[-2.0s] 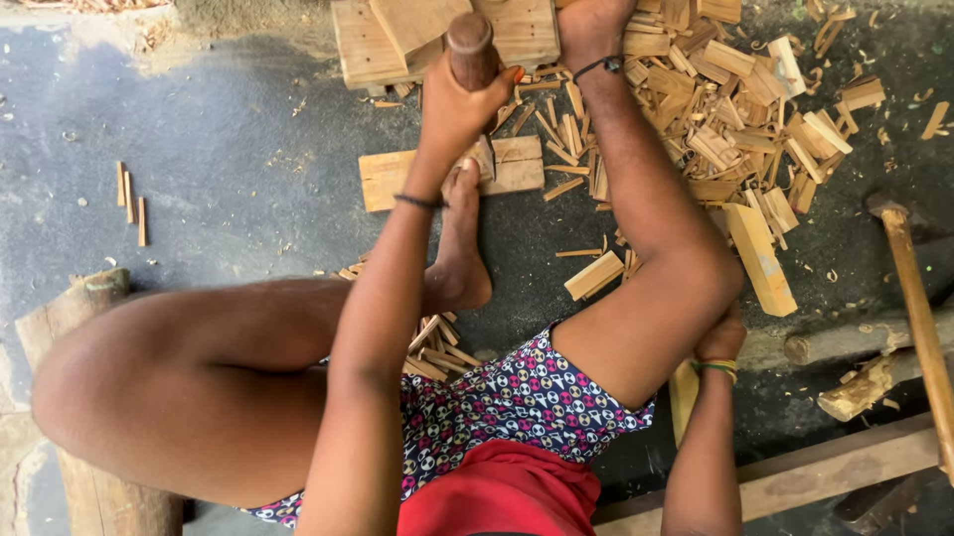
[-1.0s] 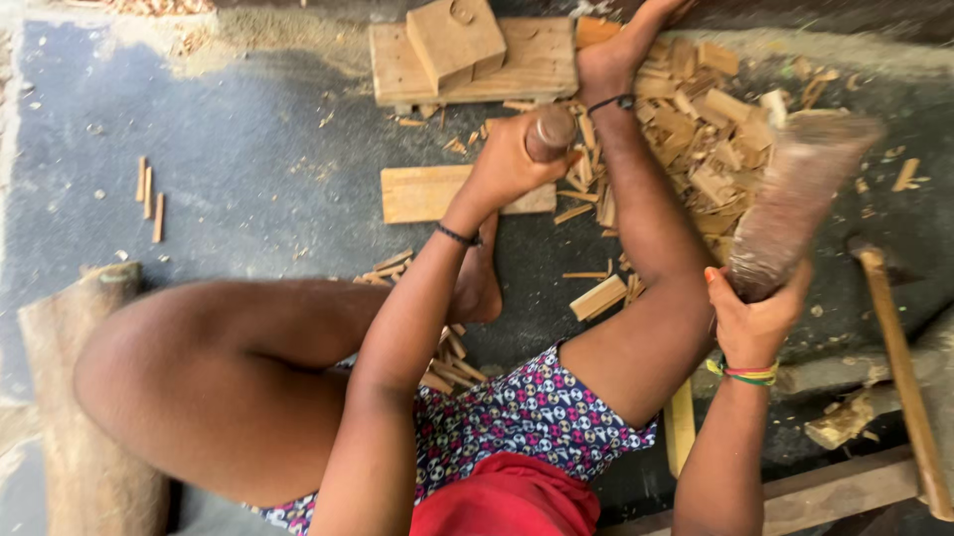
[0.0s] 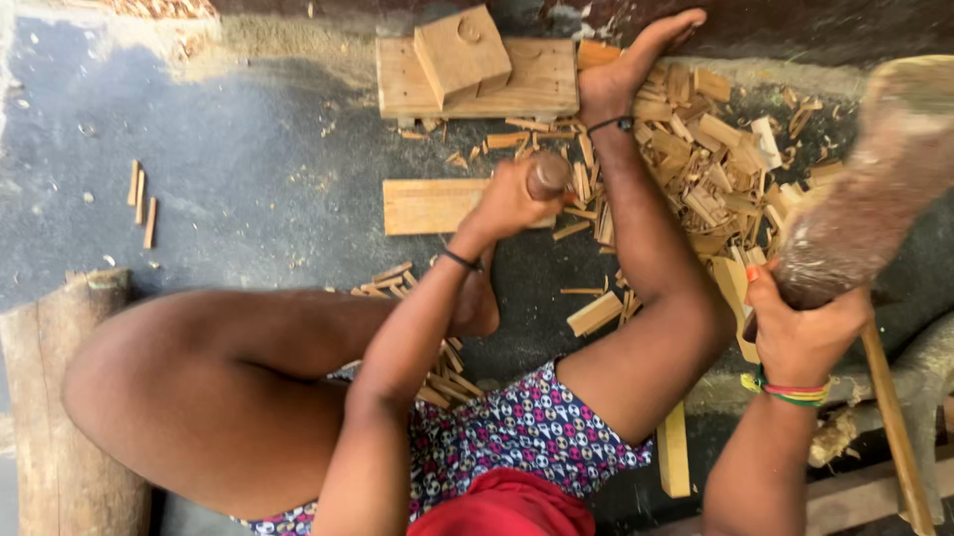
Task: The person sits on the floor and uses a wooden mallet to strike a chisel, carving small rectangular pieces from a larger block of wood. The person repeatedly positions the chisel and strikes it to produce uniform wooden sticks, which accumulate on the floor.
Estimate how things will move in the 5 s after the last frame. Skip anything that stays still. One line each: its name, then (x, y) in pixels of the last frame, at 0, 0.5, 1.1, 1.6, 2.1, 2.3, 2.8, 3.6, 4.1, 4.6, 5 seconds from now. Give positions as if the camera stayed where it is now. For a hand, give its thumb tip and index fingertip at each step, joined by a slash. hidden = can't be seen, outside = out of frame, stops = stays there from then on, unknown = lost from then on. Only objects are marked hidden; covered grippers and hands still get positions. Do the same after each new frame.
chisel with round wooden handle: (544, 179) (548, 166) (584, 191) (584, 174) (568, 171) (565, 173) (558, 178) (560, 165) (530, 138) (541, 154) (540, 159)
wooden mallet: (853, 213) (804, 220) (816, 225) (836, 234) (700, 177) (608, 212) (673, 232) (677, 228) (686, 185) (687, 183) (726, 158)
left hand: (573, 197)/(562, 165) (578, 181)/(560, 160) (595, 206)/(600, 184) (593, 196)/(591, 170) (581, 194)/(580, 162) (568, 201)/(571, 171) (580, 203)/(575, 179) (580, 187)/(573, 160) (563, 154)/(553, 134) (569, 168)/(556, 144) (566, 177)/(551, 153)
right hand: (754, 269)/(791, 263) (715, 272)/(758, 270) (721, 272)/(762, 268) (740, 240)/(803, 236) (674, 246)/(719, 225) (636, 270)/(673, 234) (634, 281)/(648, 279) (631, 274)/(645, 276) (633, 251)/(659, 240) (634, 252)/(663, 239) (666, 241)/(715, 211)

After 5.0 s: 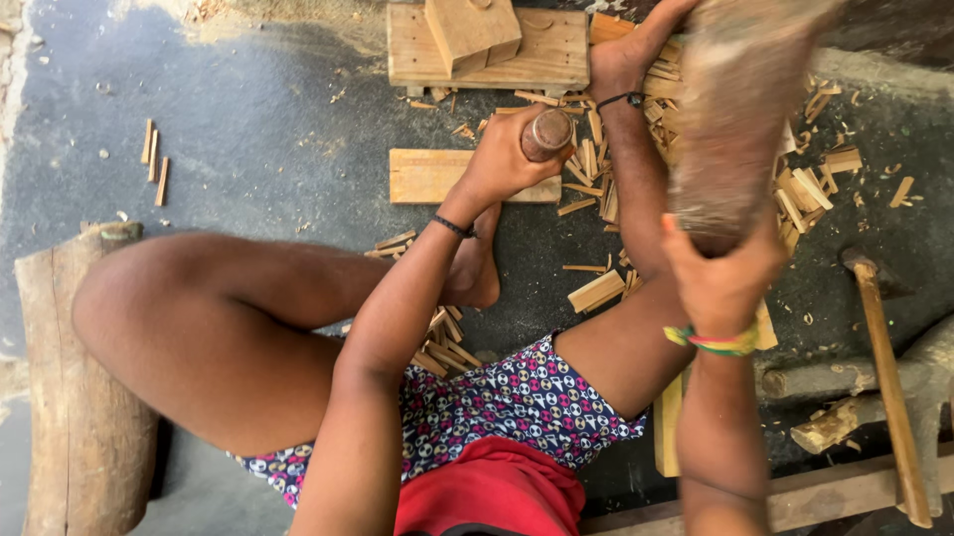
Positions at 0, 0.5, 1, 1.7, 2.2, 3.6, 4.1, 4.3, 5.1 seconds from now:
chisel with round wooden handle: (544, 137) (536, 134) (527, 135) (517, 137) (490, 92) (302, 95) (352, 90) (356, 94) (363, 90)
wooden mallet: (733, 134) (628, 121) (582, 146) (682, 175) (727, 247) (538, 270) stops
left hand: (570, 155)/(556, 132) (559, 160)/(554, 127) (549, 158)/(546, 132) (539, 155)/(526, 138) (542, 105)/(523, 100) (323, 59)/(315, 70) (394, 69)/(377, 72) (400, 71)/(383, 75) (406, 71)/(388, 79)
right hand: (669, 217)/(719, 185) (658, 205)/(708, 175) (620, 222)/(662, 182) (667, 240)/(710, 225) (674, 294)/(690, 292) (535, 222)/(532, 206) (534, 223)/(537, 208) (532, 224)/(540, 223) (535, 176)/(527, 153)

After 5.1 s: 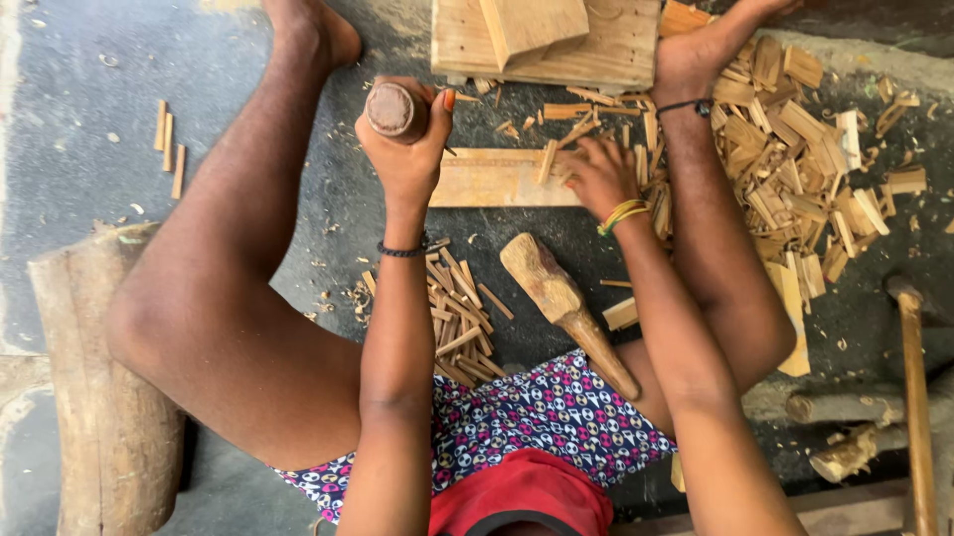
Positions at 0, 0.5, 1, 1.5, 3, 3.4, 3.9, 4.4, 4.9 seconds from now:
chisel with round wooden handle: (400, 115) (397, 113) (401, 113) (479, 139) (610, 336) (621, 280) (634, 177) (611, 155) (610, 159)
thin wooden stick: (568, 168) (482, 304) hidden hidden hidden hidden hidden hidden hidden
small pale wooden strip: (547, 161) (547, 161) (541, 152) (590, 227) (631, 243) hidden hidden hidden hidden
left hand: (450, 95)/(429, 104) (446, 92)/(426, 102) (447, 95)/(426, 106) (544, 141)/(516, 143) (677, 338)/(649, 322) (677, 291)/(650, 259) (665, 198)/(648, 158) (634, 168)/(619, 132) (637, 170)/(617, 137)
right hand: (567, 184)/(560, 159) (500, 295)/(498, 262) (531, 168)/(549, 172) (586, 235)/(579, 218) (638, 229)/(639, 226) (599, 199)/(599, 187) (559, 166)/(564, 161) (546, 176)/(551, 173) (570, 190)/(584, 179)

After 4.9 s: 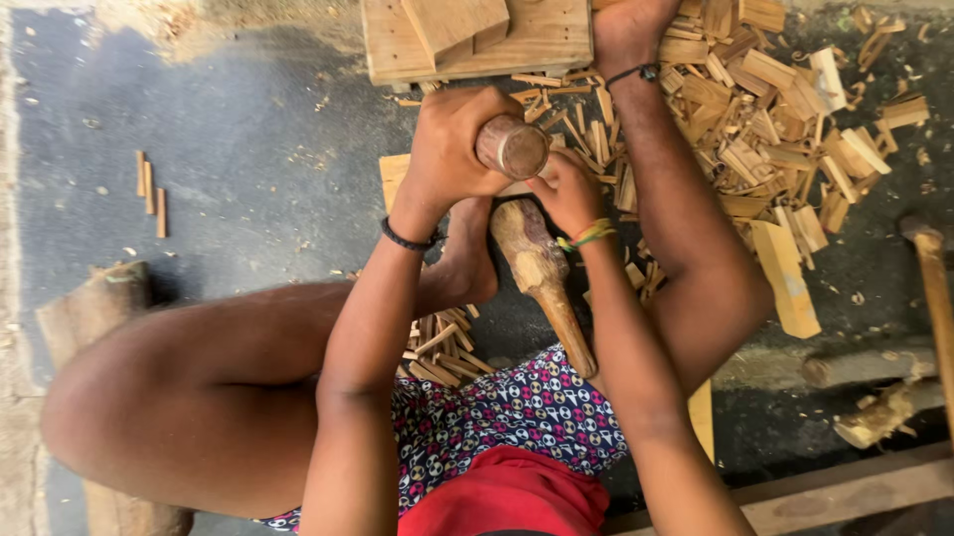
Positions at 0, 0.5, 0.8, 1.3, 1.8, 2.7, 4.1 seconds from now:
chisel with round wooden handle: (511, 147) (570, 120) (561, 130) (572, 141) (592, 130) (555, 114) hidden
wooden mallet: (540, 275) (539, 275) (541, 267) (585, 240) (836, 261) (921, 262) (583, 164)
left hand: (542, 155)/(512, 124) (593, 147)/(577, 107) (590, 150)/(567, 125) (591, 160)/(576, 131) (597, 164)/(599, 134) (575, 144)/(571, 114) (547, 175)/(546, 119)
right hand: (529, 180)/(544, 167) (536, 329)/(576, 261) (543, 312)/(572, 258) (577, 296)/(610, 241) (711, 271)/(804, 237) (855, 222)/outside (633, 219)/(656, 115)

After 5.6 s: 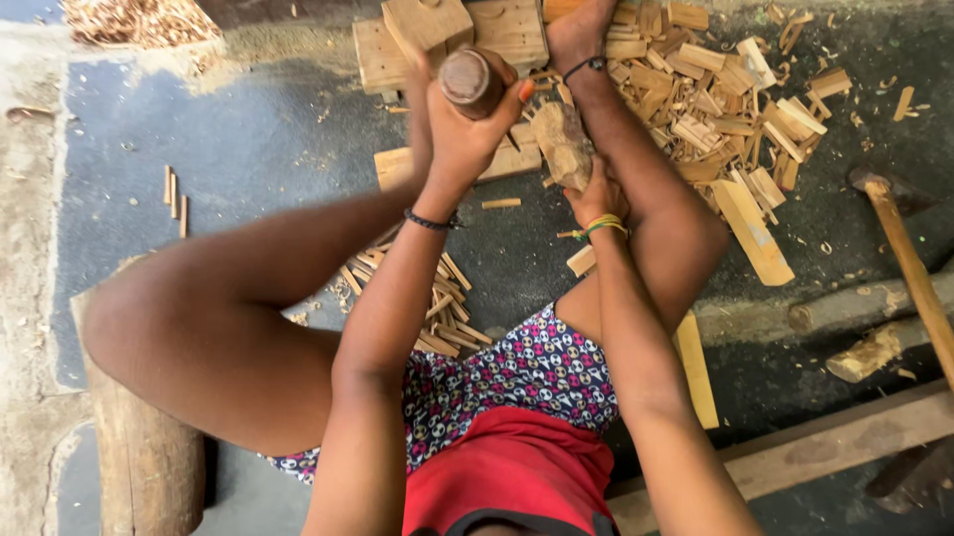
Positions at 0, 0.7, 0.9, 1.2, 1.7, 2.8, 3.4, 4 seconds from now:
chisel with round wooden handle: (471, 85) (336, 94) (326, 92) (342, 95) (401, 86) (459, 94) (465, 150) (499, 178)
thin wooden stick: (501, 203) (492, 210) (492, 223) (449, 266) (466, 223) (466, 223) (466, 223) hidden
small rectangular wood block: hidden hidden hidden hidden hidden (716, 46) (700, 128) (572, 153)
left hand: (527, 83)/(506, 82) (355, 65)/(337, 72) (343, 59)/(329, 72) (363, 64)/(342, 69) (432, 73)/(410, 69) (505, 101)/(489, 88) (522, 152)/(500, 135) (560, 185)/(531, 162)
right hand: (566, 191)/(594, 154) (505, 234)/(504, 214) (506, 242)/(503, 229) (463, 286)/(462, 259) (626, 123)/(633, 108) (703, 68)/(729, 38) (682, 128)/(682, 116) (571, 146)/(568, 136)

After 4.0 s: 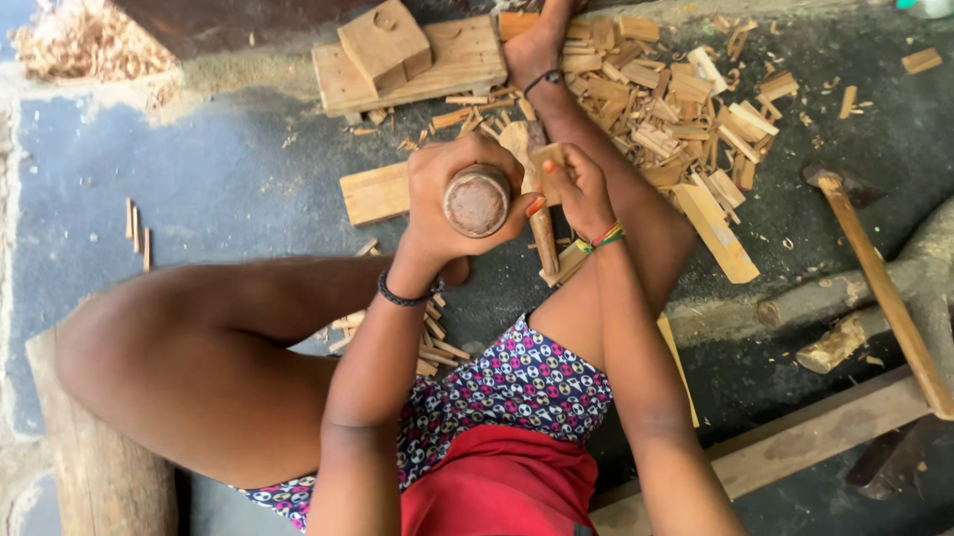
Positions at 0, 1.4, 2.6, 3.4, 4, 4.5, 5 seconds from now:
chisel with round wooden handle: (479, 199) (456, 145) (478, 116) (469, 89) (483, 91) (484, 102) (470, 109)
wooden mallet: (537, 208) (537, 208) (545, 179) (553, 156) (699, 74) (532, 51) (518, 61)
left hand: (535, 201)/(507, 183) (499, 141)/(475, 129) (506, 116)/(485, 107) (498, 105)/(482, 90) (509, 105)/(495, 84) (510, 118)/(501, 92) (499, 116)/(484, 94)
right hand: (547, 165)/(544, 156) (469, 178)/(465, 173) (532, 222)/(576, 188) (537, 199)/(570, 170) (660, 114)/(714, 73) (574, 135)/(597, 6) (560, 137)/(580, 8)

